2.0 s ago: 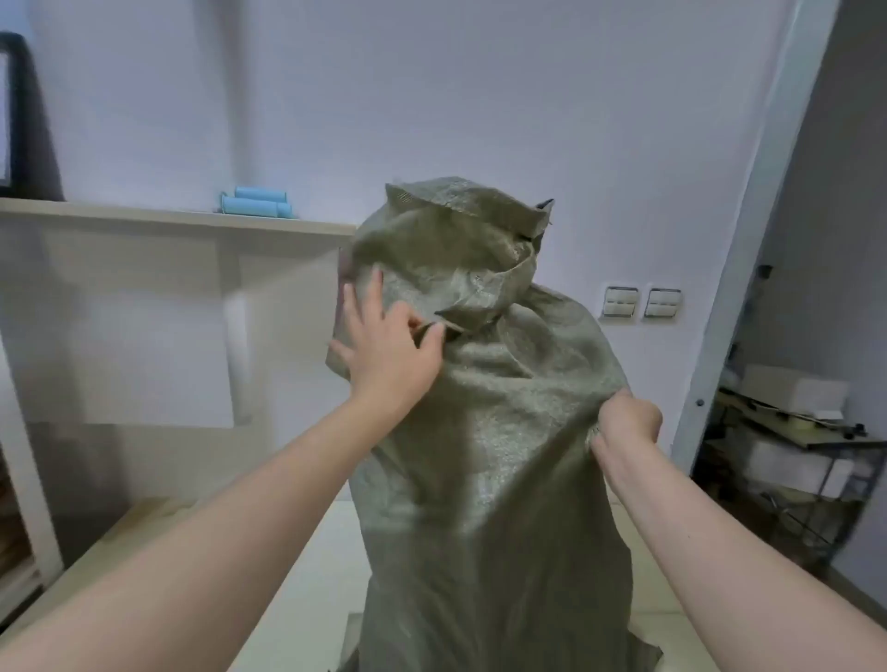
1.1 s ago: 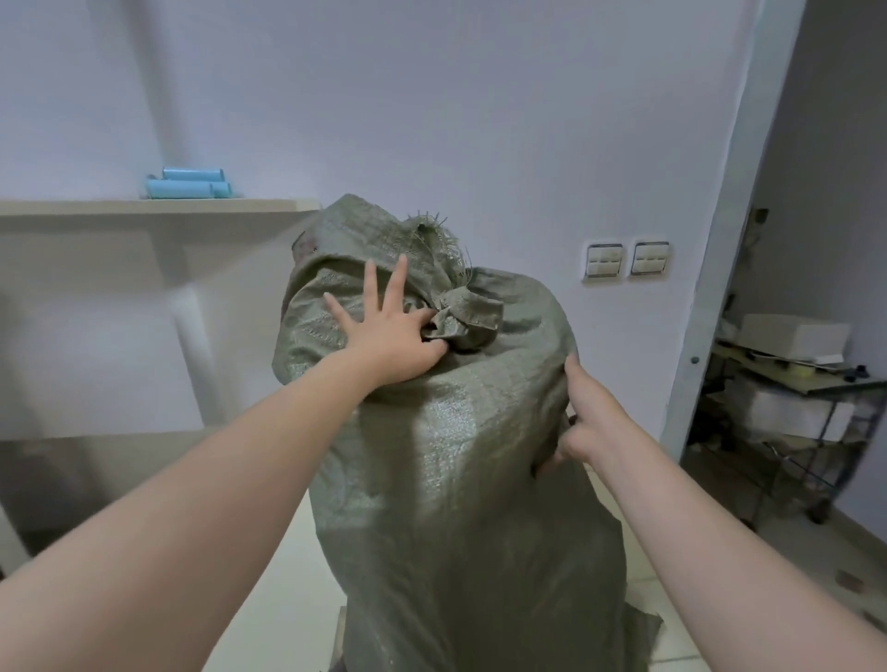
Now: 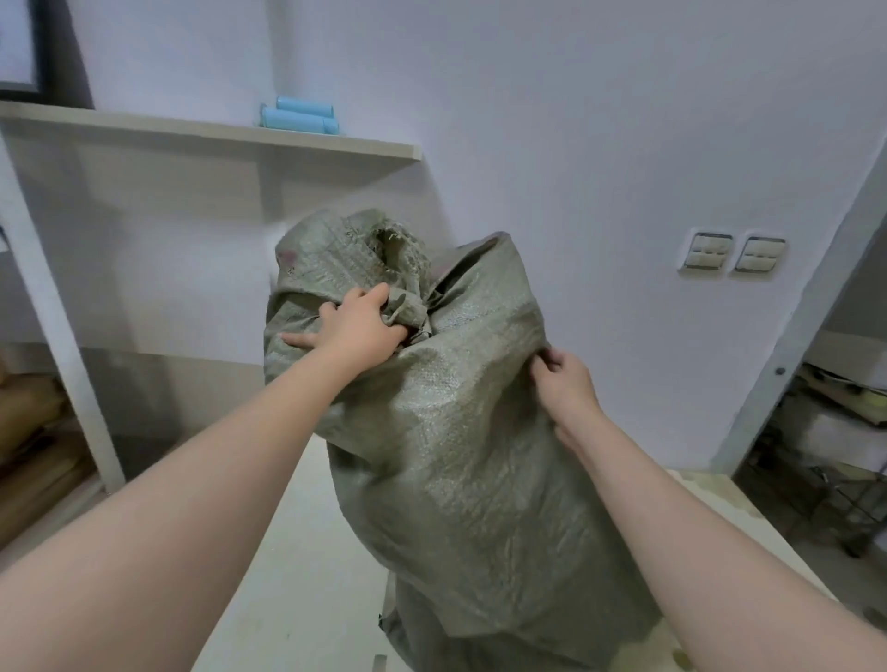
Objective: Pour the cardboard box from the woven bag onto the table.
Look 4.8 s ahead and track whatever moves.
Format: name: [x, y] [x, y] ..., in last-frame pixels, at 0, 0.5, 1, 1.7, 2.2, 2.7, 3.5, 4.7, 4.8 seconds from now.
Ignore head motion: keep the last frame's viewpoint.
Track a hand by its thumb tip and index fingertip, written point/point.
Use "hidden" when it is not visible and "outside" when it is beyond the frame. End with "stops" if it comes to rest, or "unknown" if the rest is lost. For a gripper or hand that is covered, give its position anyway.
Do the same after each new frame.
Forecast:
gray-green woven bag: [457, 450] [459, 453] [432, 454] [548, 441] [554, 480] [561, 483] [542, 497] [614, 329] [596, 352]
left hand: [405, 324]/[395, 300] [407, 337]/[395, 306] [403, 331]/[348, 310] [452, 391]/[423, 419] [490, 442]/[460, 451] [470, 455]/[454, 475] [437, 468]/[420, 486] [527, 467]/[546, 474] [541, 481]/[555, 490]
right hand: [531, 356]/[529, 352] [517, 394]/[530, 375] [491, 353]/[492, 358] [496, 333]/[489, 335] [565, 407]/[566, 405] [652, 477]/[710, 489] [681, 557]/[687, 552] [670, 250]/[667, 275] [645, 289]/[642, 310]

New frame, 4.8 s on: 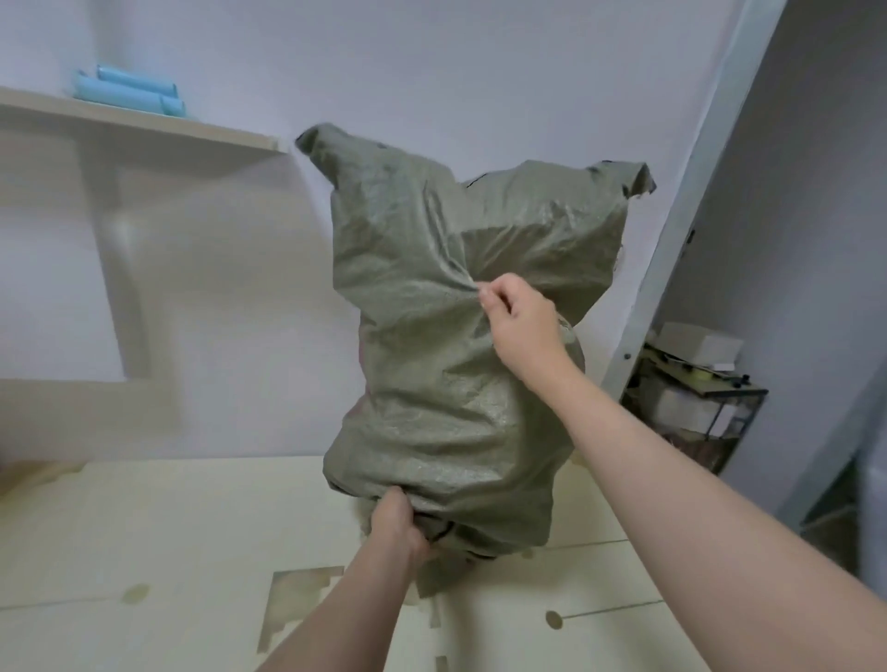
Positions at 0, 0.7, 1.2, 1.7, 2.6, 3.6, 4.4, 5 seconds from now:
gray-green woven bag: [455, 346] [393, 388] [386, 385] [393, 383] [407, 362] [409, 373] [392, 355] [385, 409]
left hand: [412, 475]/[428, 483] [320, 273]/[239, 314] [292, 296]/[238, 305] [296, 306]/[283, 298] [315, 288]/[270, 249] [289, 154]/[288, 163] [290, 158]/[292, 172] [324, 244]/[308, 227]
right hand: [488, 287]/[487, 305] [458, 306]/[449, 317] [466, 276]/[467, 316] [466, 301]/[474, 319] [526, 302]/[509, 300] [554, 173]/[529, 206] [507, 175]/[521, 189] [437, 274]/[445, 280]

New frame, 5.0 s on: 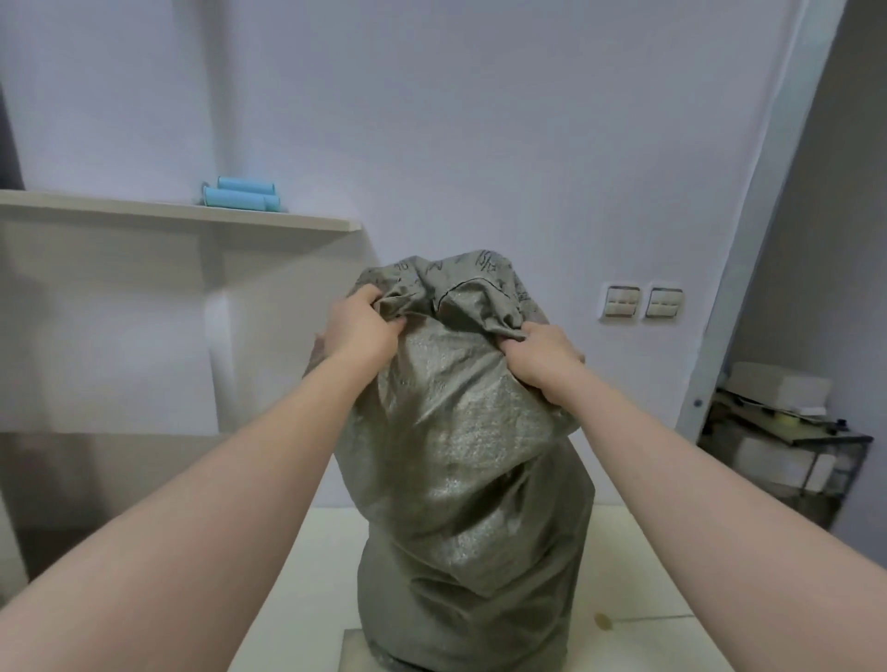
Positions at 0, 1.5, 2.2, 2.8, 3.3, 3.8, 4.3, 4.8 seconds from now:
gray-green woven bag: [460, 464] [450, 457] [455, 383] [454, 433] [450, 442] [459, 443] [449, 441] [445, 395]
left hand: [403, 313]/[388, 298] [482, 280]/[429, 238] [437, 158]/[447, 172] [466, 266]/[443, 260] [468, 301]/[450, 273] [472, 305]/[495, 278] [413, 274]/[418, 273] [459, 221]/[438, 181]
right hand: [504, 334]/[510, 338] [479, 310]/[490, 306] [504, 163]/[486, 150] [498, 290]/[512, 294] [527, 295]/[539, 299] [477, 298]/[491, 281] [501, 285]/[481, 261] [511, 236]/[504, 239]

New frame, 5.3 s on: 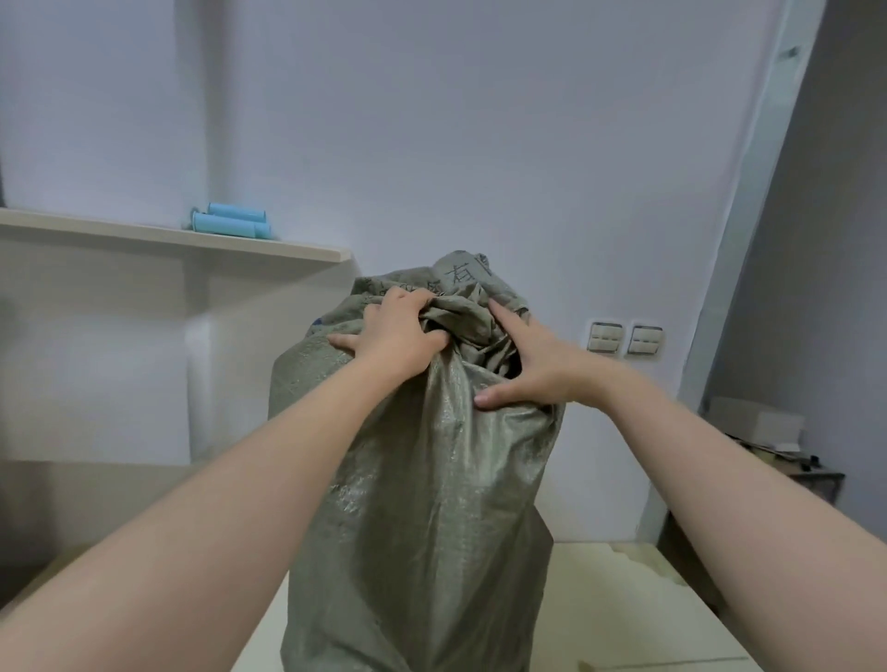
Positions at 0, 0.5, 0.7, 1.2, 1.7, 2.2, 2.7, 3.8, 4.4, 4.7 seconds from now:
gray-green woven bag: [423, 478] [424, 478] [429, 405] [412, 476] [411, 484] [417, 405] [421, 466] [425, 487] [431, 455] [428, 466]
left hand: [443, 326]/[437, 294] [408, 287]/[428, 276] [411, 185]/[433, 164] [464, 322]/[469, 291] [446, 345]/[423, 356] [421, 217]/[423, 217] [425, 316]/[425, 279] [465, 365]/[406, 310] [441, 271]/[421, 288] [446, 308]/[381, 297]
right hand: [469, 398]/[484, 303] [528, 302]/[505, 292] [556, 186]/[533, 177] [445, 293]/[511, 265] [496, 341]/[487, 320] [493, 223]/[496, 197] [443, 385]/[476, 265] [510, 382]/[503, 368] [492, 299]/[493, 294] [495, 340]/[505, 315]

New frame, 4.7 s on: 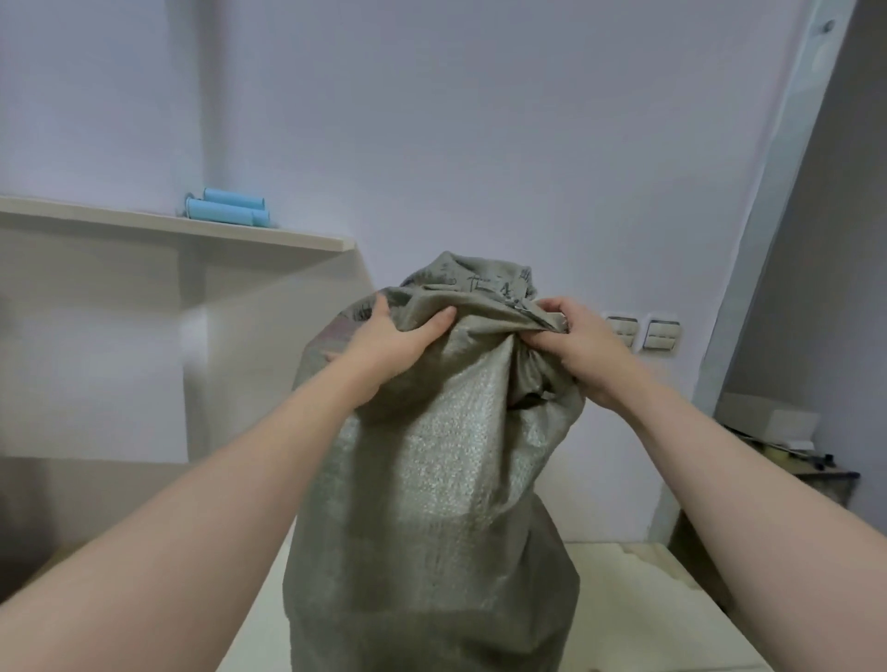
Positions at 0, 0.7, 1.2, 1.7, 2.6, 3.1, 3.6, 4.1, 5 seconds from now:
gray-green woven bag: [437, 471] [434, 496] [436, 466] [444, 488] [446, 502] [432, 505] [443, 433] [442, 472] [439, 491]
left hand: [458, 301]/[386, 288] [464, 341]/[433, 340] [473, 276]/[451, 280] [484, 268]/[451, 272] [469, 356]/[450, 265] [450, 365]/[421, 361] [459, 221]/[463, 226] [481, 335]/[419, 260] [442, 364]/[419, 360]
right hand: [510, 336]/[520, 308] [499, 331]/[507, 329] [500, 292]/[528, 276] [453, 314]/[485, 306] [454, 303]/[536, 281] [490, 344]/[493, 312] [513, 216]/[507, 182] [510, 316]/[496, 290] [513, 348]/[491, 310]

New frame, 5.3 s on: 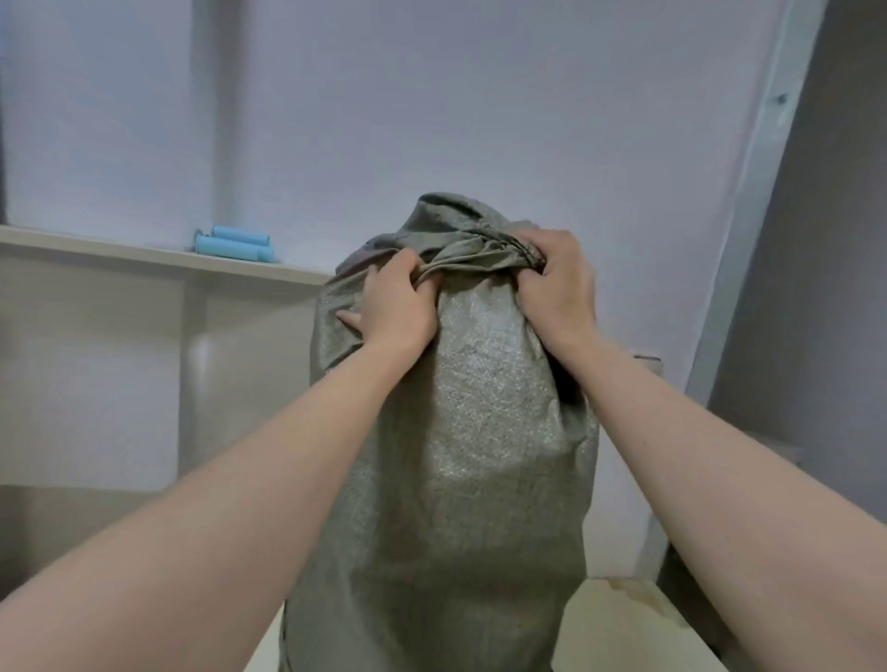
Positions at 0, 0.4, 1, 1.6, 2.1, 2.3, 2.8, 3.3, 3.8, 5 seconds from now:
gray-green woven bag: [450, 450] [454, 446] [441, 488] [445, 506] [452, 465] [447, 456] [439, 505] [435, 512] [433, 517] [440, 503]
left hand: [429, 266]/[426, 283] [416, 284]/[418, 288] [473, 367]/[460, 327] [476, 384]/[415, 301] [408, 233]/[428, 240] [426, 259]/[433, 285] [439, 376]/[411, 344] [461, 431]/[445, 358] [467, 428]/[473, 350] [391, 394]/[398, 364]
right hand: [521, 278]/[493, 242] [515, 299]/[493, 274] [471, 368]/[498, 292] [505, 377]/[508, 347] [521, 268]/[528, 244] [505, 297]/[497, 278] [482, 395]/[477, 372] [469, 410]/[501, 331] [483, 421]/[499, 384] [470, 420]/[502, 373]

